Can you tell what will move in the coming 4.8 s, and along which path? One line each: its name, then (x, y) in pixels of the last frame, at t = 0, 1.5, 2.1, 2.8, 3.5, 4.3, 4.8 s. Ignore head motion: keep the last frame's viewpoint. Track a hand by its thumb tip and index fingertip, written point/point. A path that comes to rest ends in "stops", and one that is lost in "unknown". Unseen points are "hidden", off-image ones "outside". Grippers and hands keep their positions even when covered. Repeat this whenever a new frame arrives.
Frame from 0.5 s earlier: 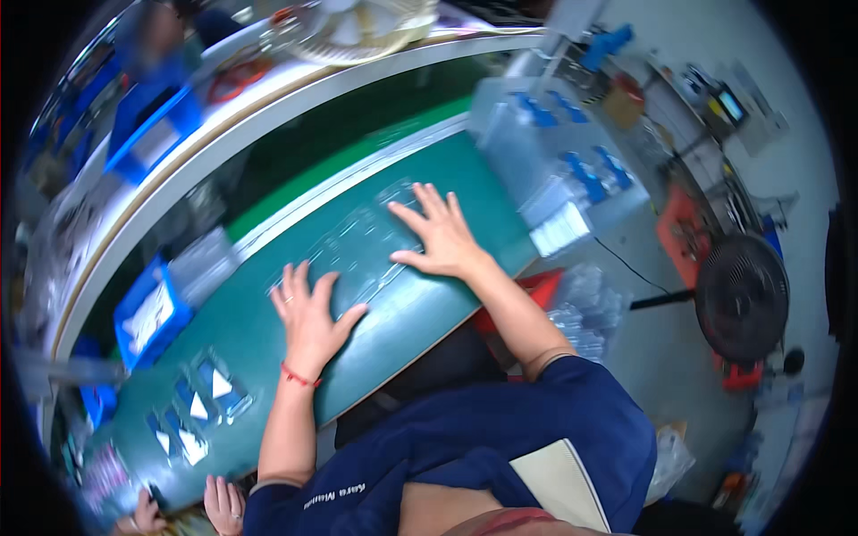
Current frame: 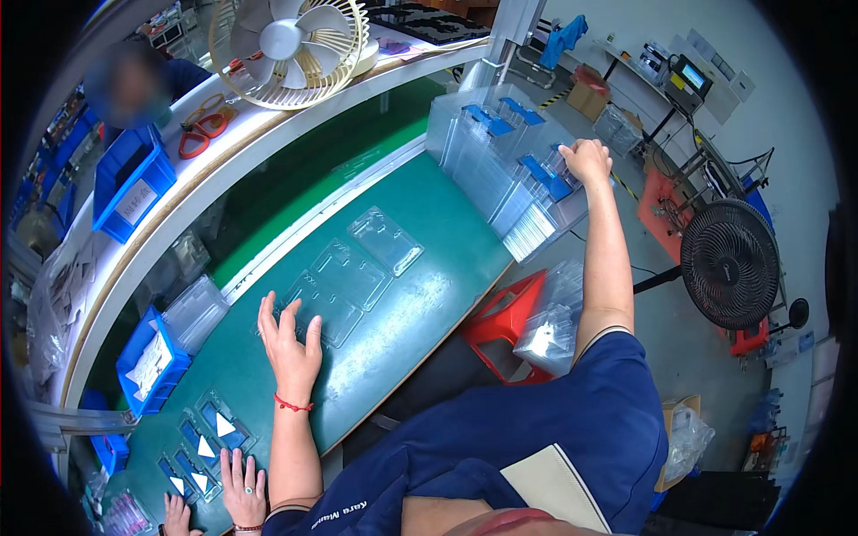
blue L-shaped piece: hidden hidden hidden (333, 318) (287, 345) (281, 353) (281, 353)
blue L-shaped piece: hidden hidden hidden (302, 348) (277, 391) (295, 335) (262, 389)
blue L-shaped piece: hidden hidden hidden (284, 368) (260, 411) (281, 364) (312, 302)
blue L-shaped piece: hidden hidden hidden (319, 340) (279, 398) (301, 352) (302, 340)
left hand: (313, 321)/(295, 304) (298, 321)/(291, 313) (303, 321)/(296, 314) (357, 336)/(342, 302) (307, 386)/(292, 362) (332, 348)/(301, 325) (333, 337)/(304, 316)
right hand: (562, 147)/(575, 151) (505, 105)/(525, 97) (469, 116)/(494, 111) (321, 320)/(323, 313) (286, 346)/(272, 318) (318, 321)/(301, 293) (335, 306)/(329, 280)

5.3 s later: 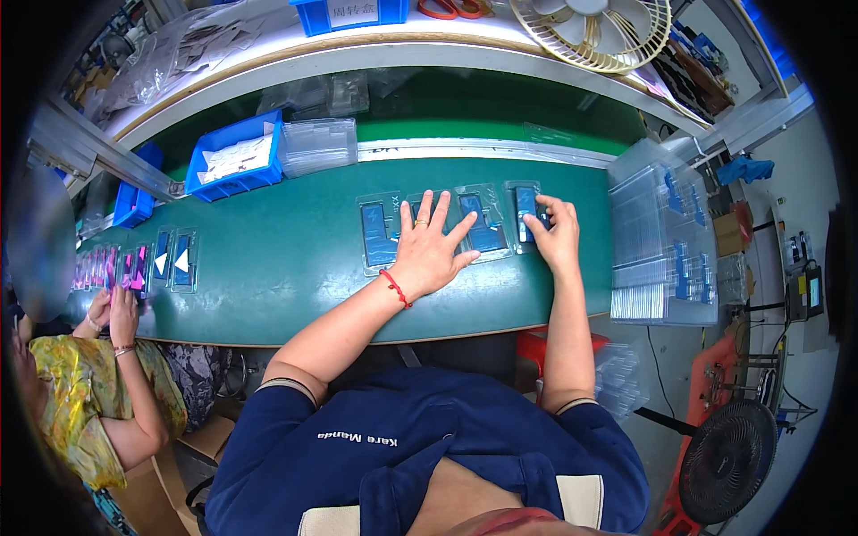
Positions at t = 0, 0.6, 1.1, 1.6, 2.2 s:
blue L-shaped piece: (527, 213) (458, 224) stops
bunch of white triangular pieces: hidden hidden (254, 147) (235, 136) (325, 231)
left hand: (472, 252)/(474, 211) (343, 206)/(337, 177) (252, 154)/(254, 143) (235, 139)/(238, 133) (324, 225)/(330, 214)
right hand: (526, 219)/(538, 199) (443, 262)/(476, 212) (438, 263)/(472, 211) (437, 263)/(471, 211) (331, 222)/(339, 211)

